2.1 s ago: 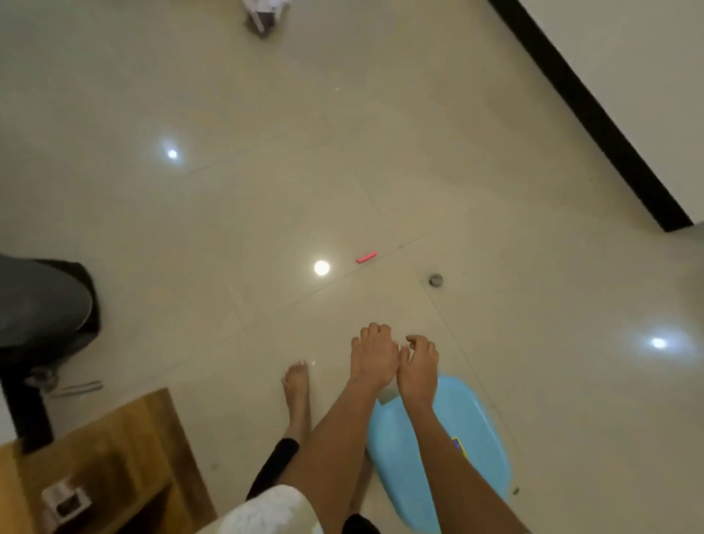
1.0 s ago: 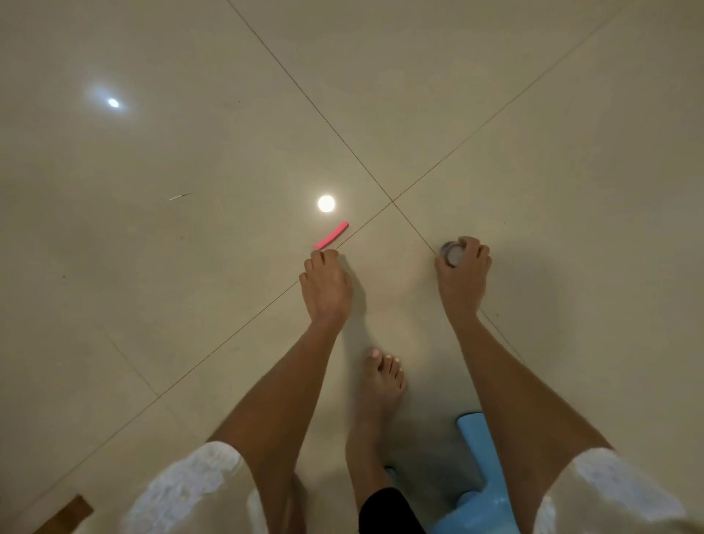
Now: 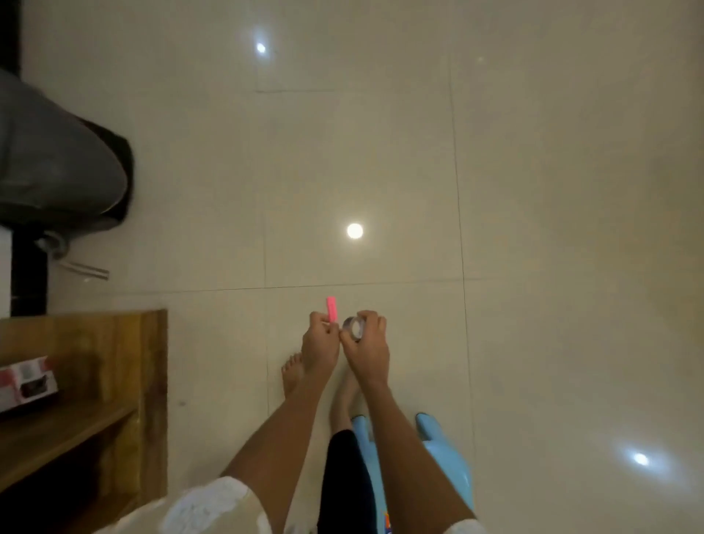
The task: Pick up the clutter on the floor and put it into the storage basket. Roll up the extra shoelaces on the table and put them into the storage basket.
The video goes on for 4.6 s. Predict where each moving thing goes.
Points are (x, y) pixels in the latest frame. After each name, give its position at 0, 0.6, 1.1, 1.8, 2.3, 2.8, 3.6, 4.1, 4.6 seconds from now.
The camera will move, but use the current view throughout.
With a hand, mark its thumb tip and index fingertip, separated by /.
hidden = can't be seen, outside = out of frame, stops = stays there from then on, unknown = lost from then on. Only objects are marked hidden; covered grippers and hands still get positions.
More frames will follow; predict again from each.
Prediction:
small pink stick: (332, 312) (41, 486) outside outside outside hidden hidden outside outside
small clear tape roll: (354, 328) (83, 477) outside outside outside outside stops
left hand: (333, 324)/(330, 324) (53, 497)/(57, 503) outside outside outside outside outside outside unknown
right hand: (342, 328)/(356, 317) (61, 495)/(79, 457) outside outside outside outside outside outside unknown

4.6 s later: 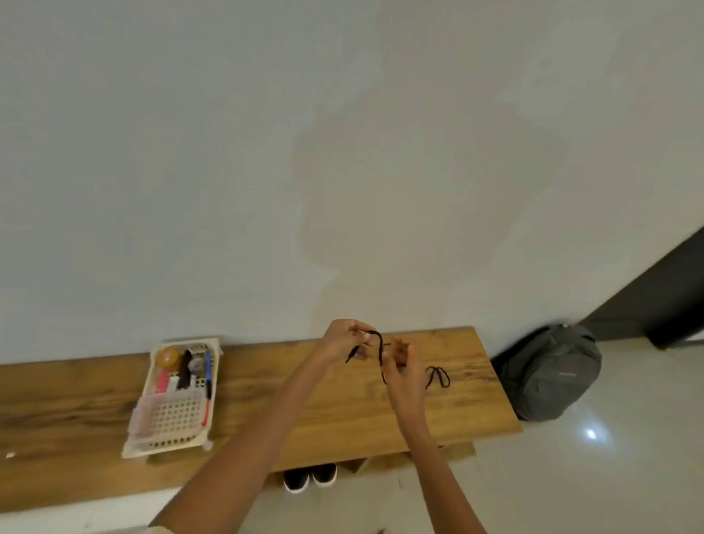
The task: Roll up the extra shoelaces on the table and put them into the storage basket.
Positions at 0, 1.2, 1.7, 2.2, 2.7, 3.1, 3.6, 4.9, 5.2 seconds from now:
black shoelace: (380, 347) (387, 245) (409, 232) (353, 143) (345, 145) (332, 145) (358, 171) (318, 154) (347, 182)
left hand: (365, 338)/(371, 337) (375, 117)/(397, 141) (397, 131)/(410, 152) (375, 137)/(382, 111) (359, 117)/(394, 124) (351, 141)/(346, 116) (375, 187)/(391, 139) (334, 163)/(330, 131) (347, 203)/(377, 161)
right hand: (386, 351)/(389, 340) (387, 153)/(371, 162) (404, 129)/(391, 128) (368, 139)/(367, 167) (374, 144)/(367, 167) (361, 192)/(349, 212) (376, 128)/(398, 156) (341, 208)/(344, 233) (356, 113)/(362, 140)

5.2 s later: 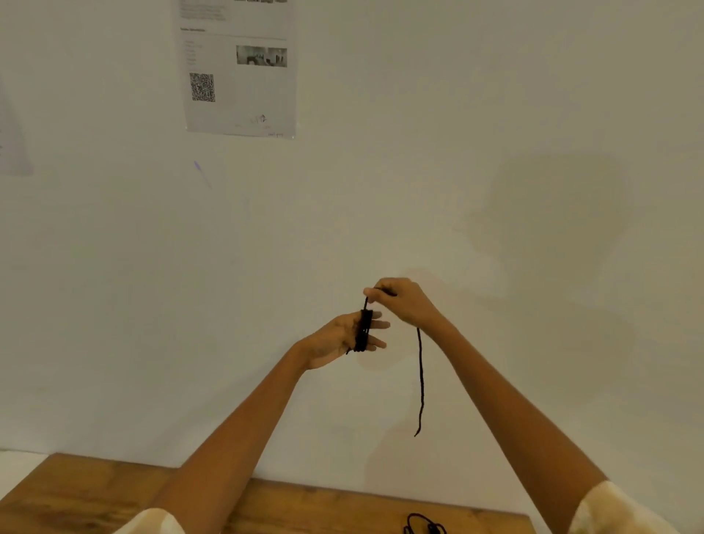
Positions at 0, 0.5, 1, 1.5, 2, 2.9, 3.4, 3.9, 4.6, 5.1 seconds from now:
black shoelace: (363, 330) (352, 320) (359, 318) (363, 339) (354, 322) (311, 413) outside outside stops
left hand: (357, 347)/(383, 318) (347, 301)/(367, 304) (338, 284)/(379, 301) (362, 312)/(385, 331) (342, 296)/(367, 305) (305, 373)/(322, 398) (191, 510)/(209, 519) (161, 507)/(171, 524) (167, 504)/(174, 513) (307, 524)/outside
right hand: (365, 288)/(370, 304) (354, 345)/(353, 363) (379, 314)/(379, 330) (363, 303)/(372, 319) (367, 349)/(356, 350) (310, 386)/(311, 405) (198, 515)/(192, 529) (172, 524)/(165, 528) (181, 532)/outside (314, 533)/outside

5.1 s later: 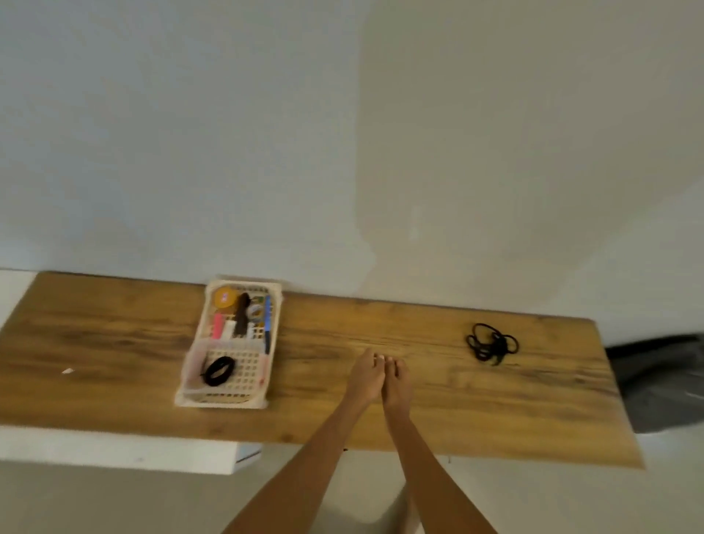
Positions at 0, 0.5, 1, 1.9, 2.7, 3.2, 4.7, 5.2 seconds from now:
black shoelace: (492, 344) (491, 343) (510, 328) outside outside outside outside outside
left hand: (380, 356)/(385, 365) (502, 356)/(499, 354) (519, 309)/(532, 338) unknown
right hand: (387, 363)/(376, 365) (516, 358)/(524, 354) (524, 331)/(514, 341) outside unknown

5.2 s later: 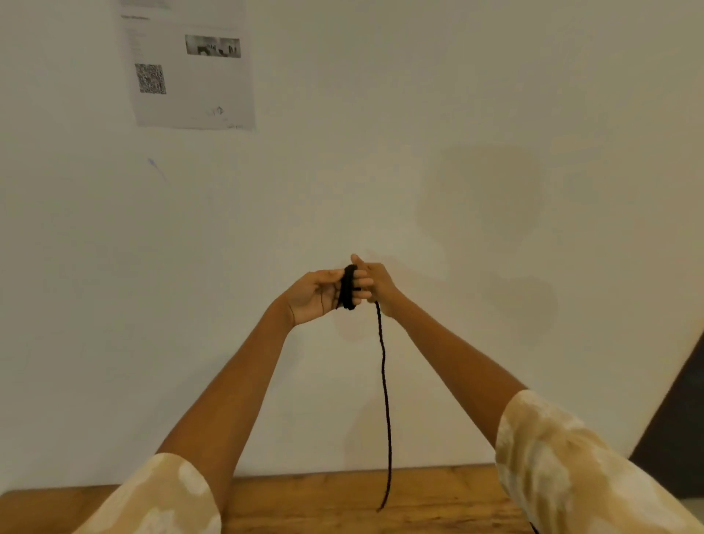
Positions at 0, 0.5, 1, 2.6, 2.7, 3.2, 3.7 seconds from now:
black shoelace: (348, 287) (324, 295) (335, 297) (320, 366) (308, 377) (238, 465) outside
left hand: (345, 272)/(366, 275) (330, 293)/(335, 286) (331, 294)/(351, 285) (314, 332)/(323, 358) (300, 350)/(310, 370) unknown
right hand: (353, 259)/(356, 277) (333, 306)/(337, 304) (348, 305)/(345, 314) (324, 338)/(322, 345) (312, 350)/(305, 356) unknown

